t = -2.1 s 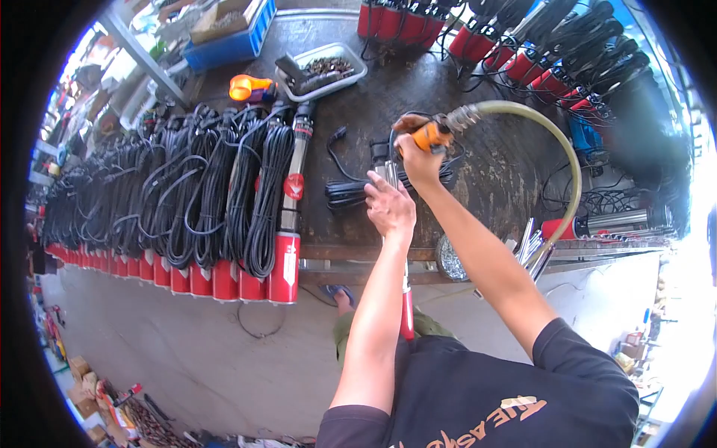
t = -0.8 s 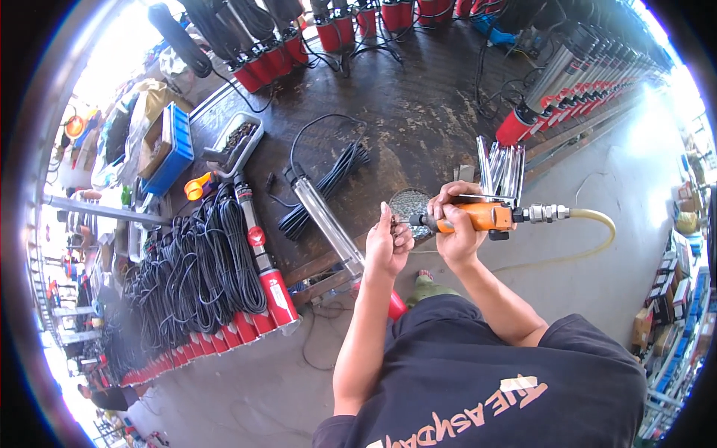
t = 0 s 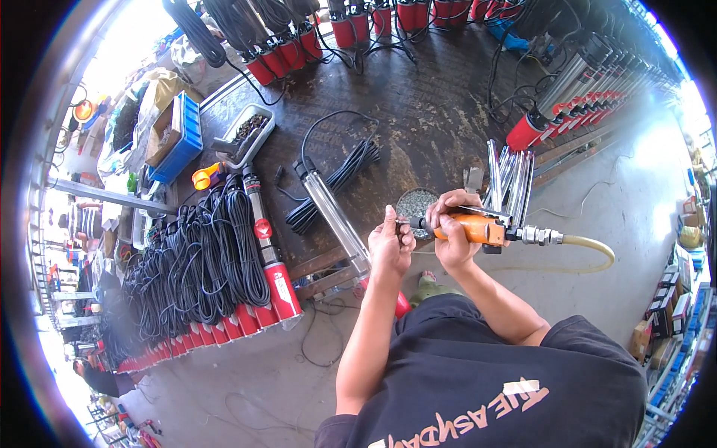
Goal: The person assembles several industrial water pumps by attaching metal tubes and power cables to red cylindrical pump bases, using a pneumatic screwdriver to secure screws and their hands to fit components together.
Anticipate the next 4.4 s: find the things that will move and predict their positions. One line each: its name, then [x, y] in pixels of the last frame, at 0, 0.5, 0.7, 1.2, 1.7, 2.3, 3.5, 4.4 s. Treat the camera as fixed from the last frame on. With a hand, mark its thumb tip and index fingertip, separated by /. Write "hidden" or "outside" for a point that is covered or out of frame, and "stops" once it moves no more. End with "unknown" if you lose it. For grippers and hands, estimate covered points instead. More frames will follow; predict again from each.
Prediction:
orange pneumatic screwdriver: [474, 230] [464, 236] [462, 233] [448, 249] [407, 257] [401, 233] [426, 246] [411, 255]
left hand: [387, 206]/[399, 222] [381, 211]/[393, 230] [383, 209]/[392, 230] [375, 221]/[388, 237] [363, 261]/[366, 261] [374, 255]/[365, 272] [360, 267]/[364, 266] [360, 255]/[364, 261]
right hand: [444, 218]/[449, 204] [433, 224]/[438, 212] [432, 226]/[436, 213] [416, 240]/[420, 229] [378, 254]/[377, 249] [375, 235]/[375, 224] [398, 250]/[398, 235] [386, 252]/[388, 241]

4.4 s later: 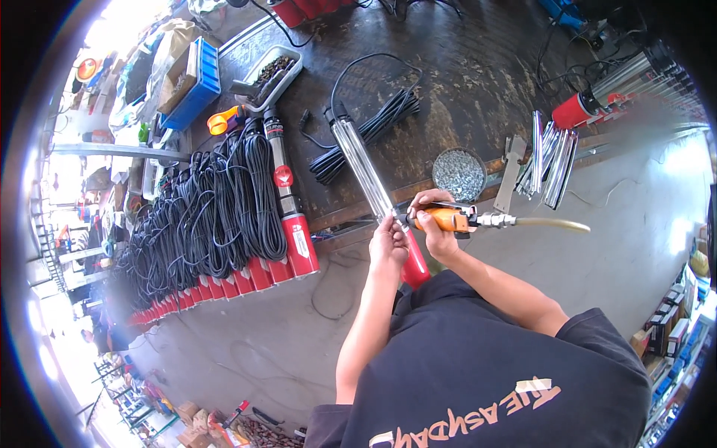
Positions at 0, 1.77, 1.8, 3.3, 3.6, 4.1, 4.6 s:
orange pneumatic screwdriver: [446, 220] [464, 170] stops
steel pump with red base: [379, 199] [365, 191] [364, 191] [315, 178] [311, 166] stops
coiled black power cable: [367, 133] [363, 136] [362, 136] [283, 169] [289, 166] stops
bundle of shiny metal channel strips: [551, 160] [551, 160] [551, 160] [551, 160] [551, 160] [544, 157] [536, 169]
left hand: [388, 212]/[392, 219] [398, 220]/[358, 216] [398, 221]/[359, 215] [290, 237]/[287, 227] [343, 199]/[346, 192] [529, 173]/[525, 170] [543, 167]/[527, 161]
right hand: [421, 213]/[425, 202] [402, 128]/[387, 116] [384, 131]/[367, 111] [296, 194]/[306, 167] [350, 168]/[353, 148] [522, 172]/[563, 170] [530, 180]/[540, 186]

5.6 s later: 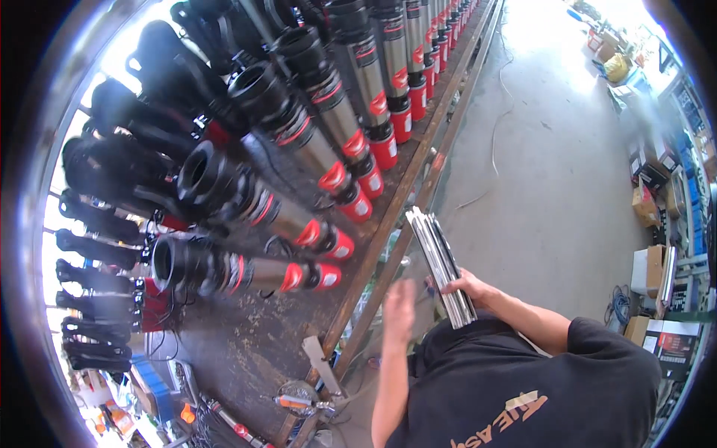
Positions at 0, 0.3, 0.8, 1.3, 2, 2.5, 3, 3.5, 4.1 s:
bundle of shiny metal channel strips: [441, 267] [464, 146] [449, 125] [449, 121] [452, 120] [443, 122] [452, 119] stops
stack of flat metal plates: [323, 366] [319, 362] [317, 366] [314, 365] [380, 304] [425, 167] [428, 159] [440, 145] [440, 145]
single shiny metal channel strip: hidden hidden hidden hidden hidden hidden hidden [466, 195] outside
left hand: [407, 285]/[406, 282] [327, 364]/[303, 368] [330, 370]/[310, 374] [326, 370]/[315, 369] [387, 303]/[372, 301] [429, 164]/[410, 163] [427, 147]/[403, 139] [422, 154]/[439, 163] [299, 442]/[299, 443]
right hand: [443, 289]/[440, 281] [463, 164]/[463, 154] [440, 139]/[463, 119] [442, 128]/[462, 118] [466, 130]/[464, 134] [470, 129]/[466, 136] [476, 130]/[473, 130] [487, 241]/[486, 249] [326, 420]/[289, 390]

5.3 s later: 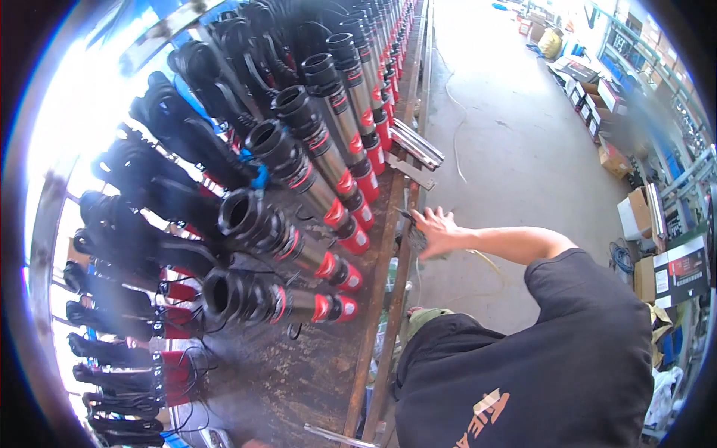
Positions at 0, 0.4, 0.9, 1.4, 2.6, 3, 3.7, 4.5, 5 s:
orange pneumatic screwdriver: [419, 223] [397, 196] [387, 190] stops
round dish of screws: [419, 227] [392, 207] [387, 203] stops
steel pump with red base: [300, 305] [300, 305] [300, 305] [288, 321] [362, 420] [346, 430] [369, 429] [385, 397] [389, 403]
coiled black power cable: hidden hidden hidden hidden [290, 380] [302, 359] stops
left hand: outside outside outside [226, 315]/[211, 310] outside outside outside [463, 441]/[443, 444] [481, 445]/[461, 437]
right hand: [421, 259]/[408, 214] [390, 220]/[382, 179] [382, 226]/[385, 185] [337, 311]/[329, 298] [294, 365]/[301, 358] [266, 375]/[265, 366] [338, 351]/[339, 362] [372, 292]/[377, 292] [403, 173]/[408, 158]

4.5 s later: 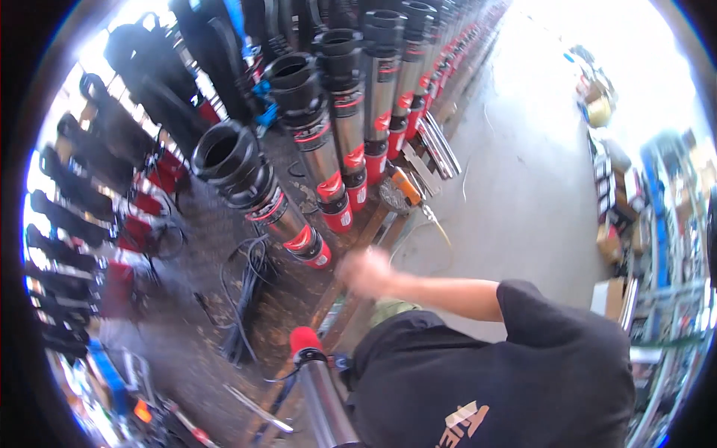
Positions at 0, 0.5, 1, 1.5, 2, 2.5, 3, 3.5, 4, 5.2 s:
steel pump with red base: [322, 398] [324, 405] [324, 405] [324, 405] [324, 405] [327, 407] [311, 413] [238, 334] [257, 335] [261, 333]
thin metal strainer band: hidden hidden [431, 212] [282, 333] [308, 358] [311, 360] [308, 370] [272, 332] [289, 334] [286, 336]
left hand: outside outside [290, 389]/[286, 383] [277, 369]/[270, 349] [316, 397]/[303, 372] [322, 383]/[301, 370] [322, 378]/[297, 375] [260, 338]/[270, 334] [285, 335]/[286, 343] [291, 338]/[290, 338]
right hand: [343, 276]/[348, 278] [421, 170]/[432, 157] [417, 216]/[425, 214] [290, 336]/[288, 321] [331, 350]/[315, 349] [343, 348]/[333, 347] [336, 372]/[288, 374] [268, 342]/[266, 324] [289, 338]/[281, 324] [292, 337]/[283, 329]

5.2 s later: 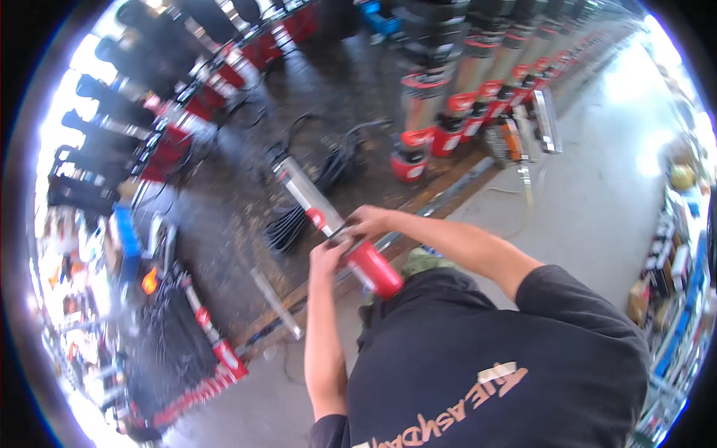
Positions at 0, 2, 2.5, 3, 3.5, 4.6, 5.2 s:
orange pneumatic screwdriver: [512, 139] [512, 139] [499, 132] [563, 172] [410, 212] [381, 202] [386, 204]
left hand: [347, 241]/[345, 241] [361, 234]/[348, 227] [351, 241]/[339, 235] [355, 240]/[343, 233] [360, 236]/[347, 230] stops
right hand: [350, 240]/[343, 229] [403, 186]/[403, 192] [508, 128]/[501, 125] [546, 151]/[546, 148] [378, 207]/[386, 186] [363, 203]/[367, 194] [368, 206]/[371, 198]

